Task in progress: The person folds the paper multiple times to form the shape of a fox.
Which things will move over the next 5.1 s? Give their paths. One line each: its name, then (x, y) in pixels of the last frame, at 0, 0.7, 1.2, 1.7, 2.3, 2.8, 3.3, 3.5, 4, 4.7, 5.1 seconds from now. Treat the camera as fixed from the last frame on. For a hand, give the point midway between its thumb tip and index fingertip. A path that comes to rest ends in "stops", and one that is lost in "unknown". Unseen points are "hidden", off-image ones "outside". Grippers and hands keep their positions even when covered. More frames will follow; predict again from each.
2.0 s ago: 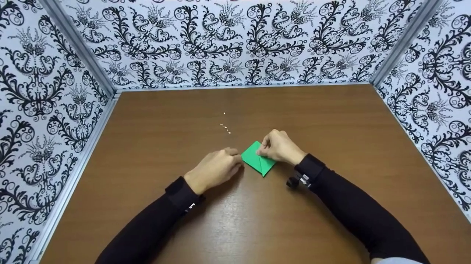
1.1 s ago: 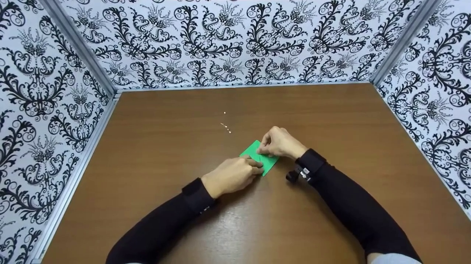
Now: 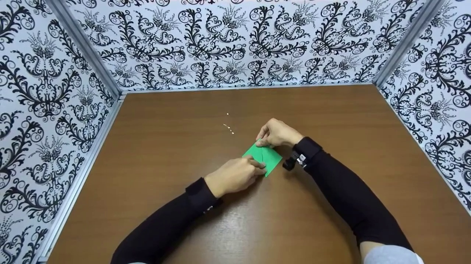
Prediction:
green folded origami paper: (263, 158) (263, 158) (261, 148) (258, 131) (253, 123) (255, 133) (256, 141) stops
left hand: (262, 177) (263, 178) (264, 175) (261, 164) (254, 153) (247, 146) (246, 147) (246, 149) (247, 153) (252, 162) (252, 162)
right hand: (259, 146) (260, 145) (259, 135) (259, 119) (259, 124) (259, 140) (259, 155) (259, 158) (259, 160) (259, 160) (263, 155)

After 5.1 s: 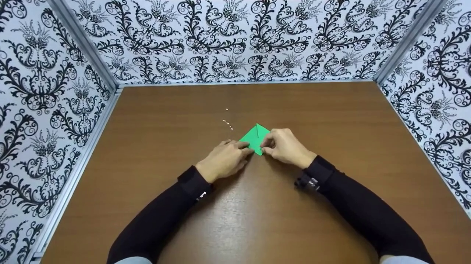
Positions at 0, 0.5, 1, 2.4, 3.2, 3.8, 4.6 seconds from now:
left hand: (251, 158) (253, 159) (252, 158) (252, 159) (252, 157) (256, 149) (259, 154)
right hand: (263, 152) (262, 155) (267, 148) (274, 133) (264, 146) stops

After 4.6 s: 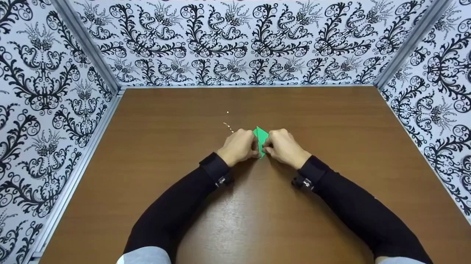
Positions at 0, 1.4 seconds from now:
left hand: (259, 157) (237, 141)

